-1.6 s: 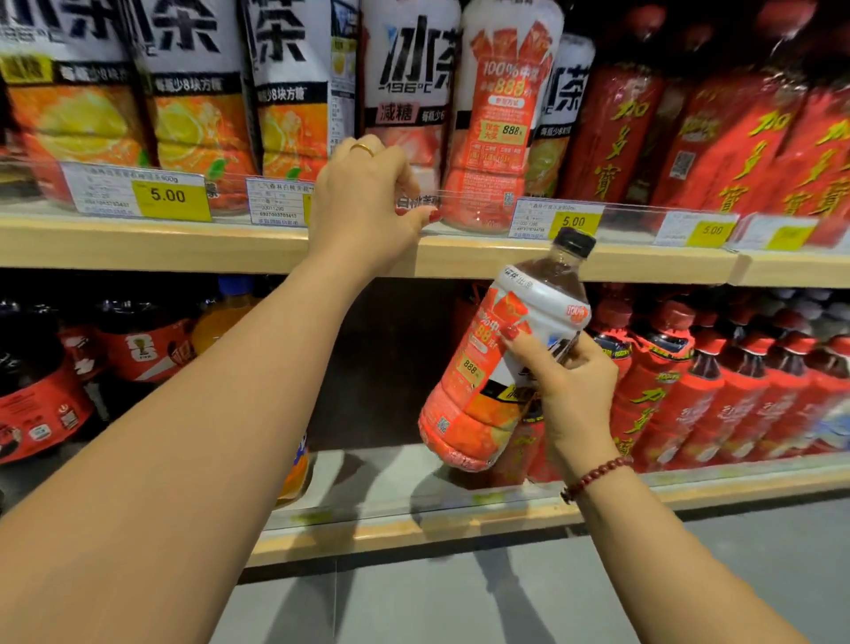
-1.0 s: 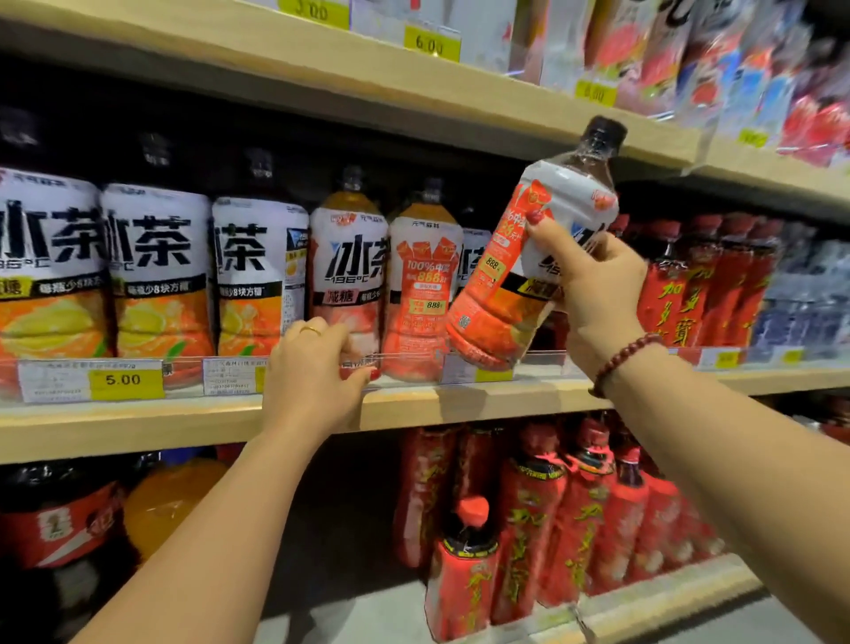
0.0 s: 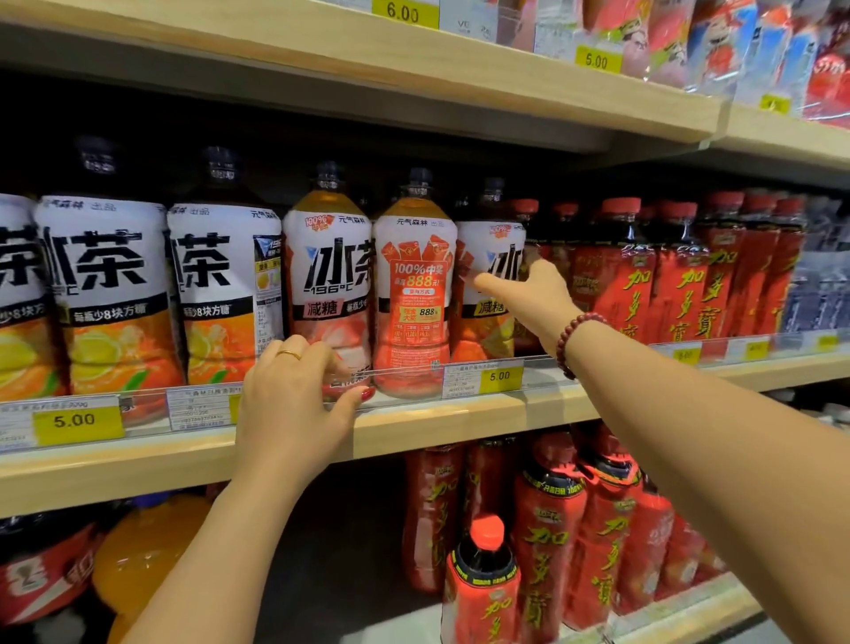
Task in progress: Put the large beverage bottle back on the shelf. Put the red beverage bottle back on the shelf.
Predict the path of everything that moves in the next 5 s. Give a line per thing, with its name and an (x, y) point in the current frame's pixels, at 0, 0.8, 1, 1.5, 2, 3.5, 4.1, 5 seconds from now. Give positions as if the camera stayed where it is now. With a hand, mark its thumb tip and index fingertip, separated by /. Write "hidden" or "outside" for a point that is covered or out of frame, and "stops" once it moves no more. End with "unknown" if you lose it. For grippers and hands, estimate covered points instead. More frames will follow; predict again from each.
red herbal tea bottle: (481, 591) (481, 591) (481, 591) (481, 591) (478, 594) (471, 609) (553, 393) (571, 265)
right hand: (469, 275)/(499, 277) (470, 330)/(492, 313) (482, 341)/(504, 317) (483, 559)/(502, 507) (462, 610)/(493, 533) outside/(485, 570) (540, 392)/(582, 354) (560, 260)/(585, 215)

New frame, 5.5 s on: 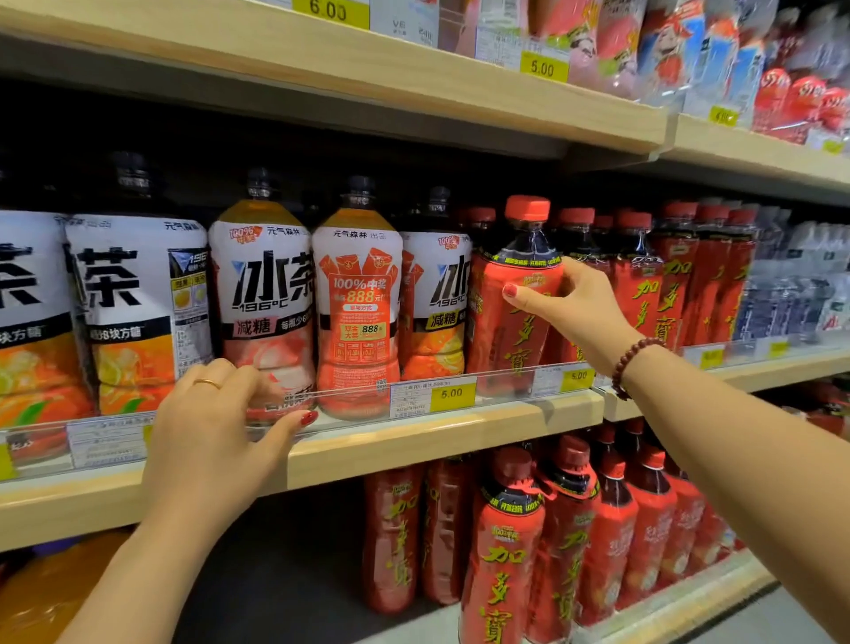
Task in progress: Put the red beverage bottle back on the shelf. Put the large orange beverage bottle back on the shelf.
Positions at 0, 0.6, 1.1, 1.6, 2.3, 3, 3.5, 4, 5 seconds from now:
red herbal tea bottle: (515, 303) (514, 298) (505, 295) (506, 300) (493, 320) stops
left hand: (301, 418)/(270, 407) (300, 420)/(274, 407) (300, 421)/(272, 405) (297, 424)/(271, 407) (296, 420)/(274, 403) outside outside/(13, 636) outside/(116, 609) outside/(77, 613)
right hand: (503, 292)/(516, 275) (478, 301)/(555, 254) (478, 293)/(547, 252) (487, 295)/(545, 240) (494, 309)/(543, 258) outside/(228, 581) outside/(172, 573) outside/(112, 627) outside/(107, 629)

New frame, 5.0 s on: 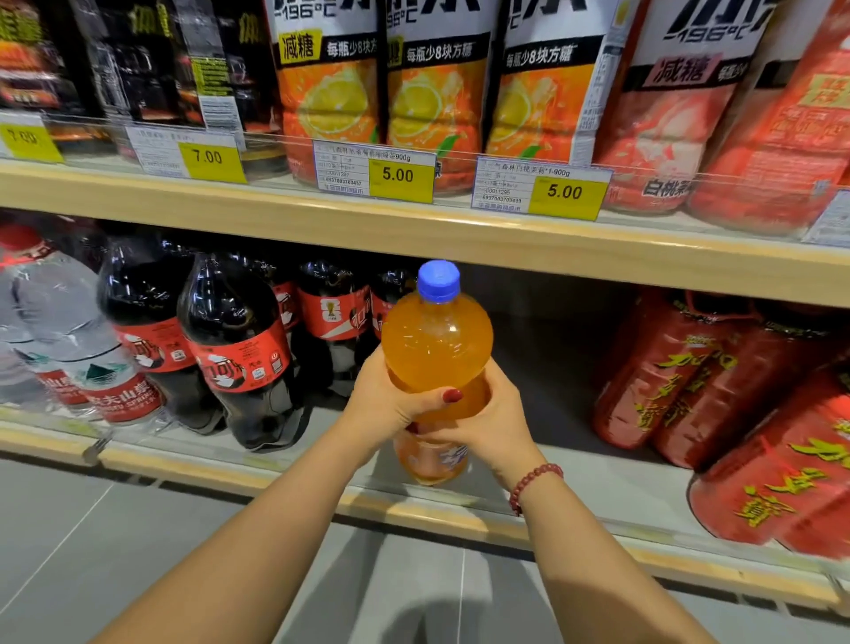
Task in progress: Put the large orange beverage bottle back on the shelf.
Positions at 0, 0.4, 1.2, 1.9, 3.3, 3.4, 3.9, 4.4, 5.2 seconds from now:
large orange Fanta bottle: (436, 378) (407, 389) (397, 480) hidden hidden hidden hidden hidden hidden
left hand: (473, 400)/(435, 332) (417, 378)/(404, 322) (401, 393)/(402, 389) unknown
right hand: (408, 427)/(444, 353) (378, 431)/(411, 354) (379, 458)/(387, 430) unknown

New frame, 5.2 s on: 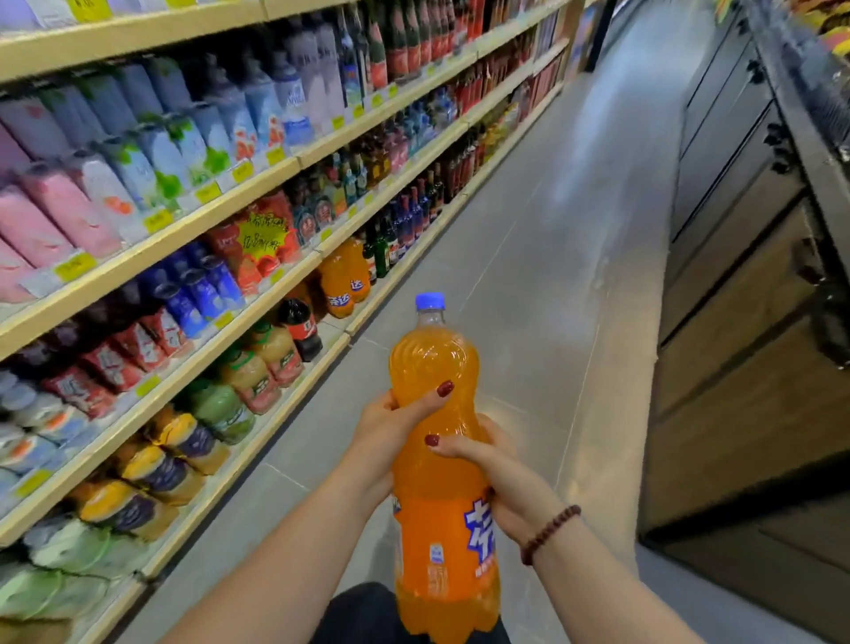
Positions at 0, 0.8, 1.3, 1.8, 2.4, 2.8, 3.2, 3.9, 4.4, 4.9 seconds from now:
large orange Fanta bottle: (441, 471) (439, 224) (416, 179) (382, 199) (357, 292) (353, 307) (345, 300) (327, 292) stops
left hand: (451, 392)/(438, 382) (437, 177)/(425, 198) (404, 144)/(390, 170) (370, 170)/(358, 187) (351, 274)/(339, 283) (347, 292)/(336, 295) (334, 286)/(322, 286) (320, 281)/(311, 282) (324, 291)/(314, 289) (325, 295)/(308, 291)
right hand: (429, 446)/(438, 417) (430, 212)/(427, 223) (410, 179)/(395, 189) (379, 200)/(366, 215) (356, 295)/(342, 296) (351, 309)/(337, 308) (341, 298)/(330, 296) (323, 294)/(314, 281) (324, 304)/(314, 291) (330, 304)/(317, 291)

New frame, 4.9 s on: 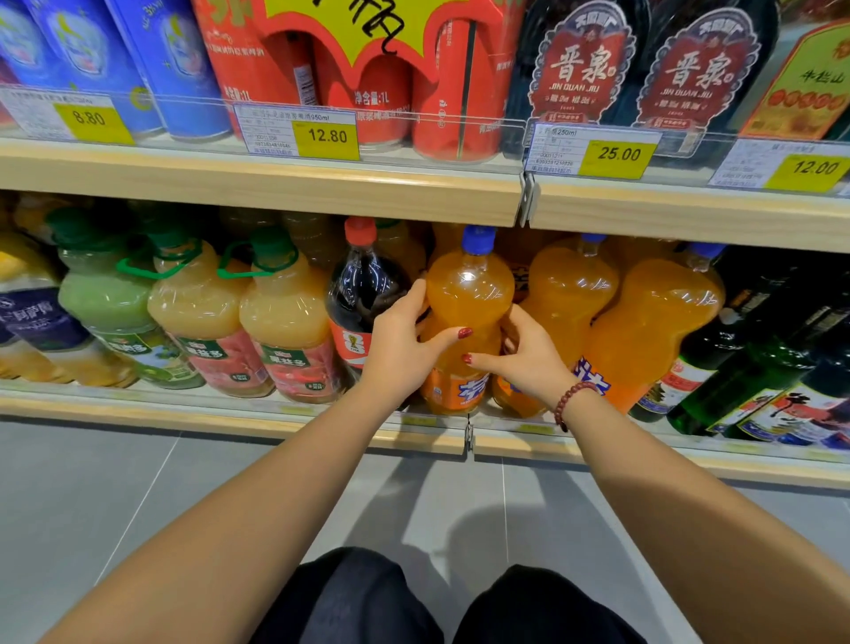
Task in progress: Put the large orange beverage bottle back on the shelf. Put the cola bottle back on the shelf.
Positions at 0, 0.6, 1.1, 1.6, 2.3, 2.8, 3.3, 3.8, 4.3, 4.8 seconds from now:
large cola bottle: (363, 312) (363, 312) (363, 312) (363, 312) (371, 321) (370, 326) (365, 354) (364, 401) (345, 428) (315, 459)
left hand: (465, 325)/(443, 282) (467, 370)/(421, 344) (476, 372)/(432, 351) (458, 378)/(426, 353) (382, 301)/(348, 259) (394, 314)/(359, 268) (392, 358)/(348, 293) (376, 331)/(365, 290) (304, 366)/(317, 348) (264, 362)/(295, 372)
right hand: (463, 355)/(480, 305) (460, 300)/(493, 276) (481, 305)/(496, 284) (468, 308)/(498, 270) (390, 376)/(418, 334) (363, 384)/(403, 332) (352, 396)/(388, 336) (347, 461)/(378, 367) (337, 449)/(343, 403) (284, 481)/(304, 447)

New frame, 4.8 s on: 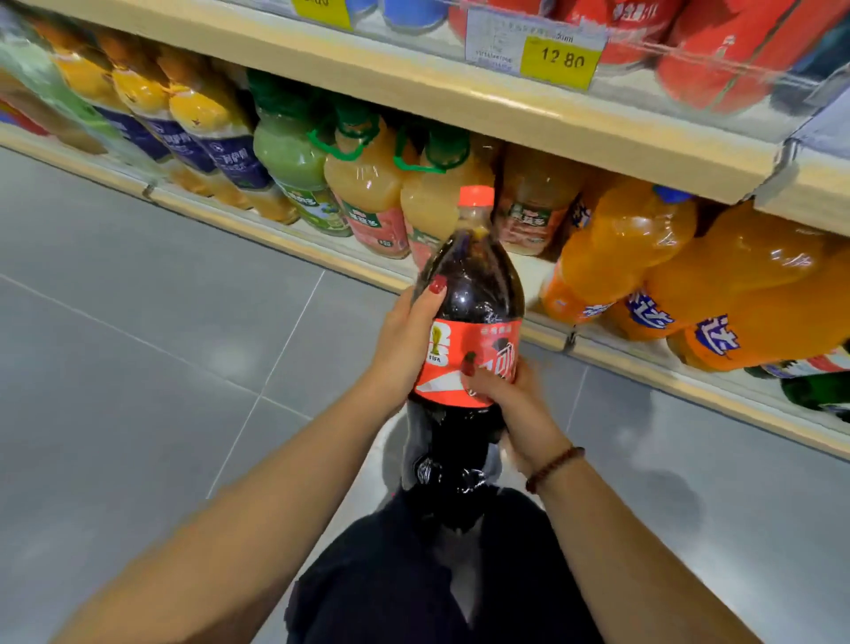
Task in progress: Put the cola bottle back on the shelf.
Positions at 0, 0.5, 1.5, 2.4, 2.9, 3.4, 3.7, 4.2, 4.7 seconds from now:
large cola bottle: (465, 361) (330, 471) hidden hidden hidden hidden outside outside outside
right hand: (451, 382)/(456, 347) (180, 631)/(354, 401) unknown

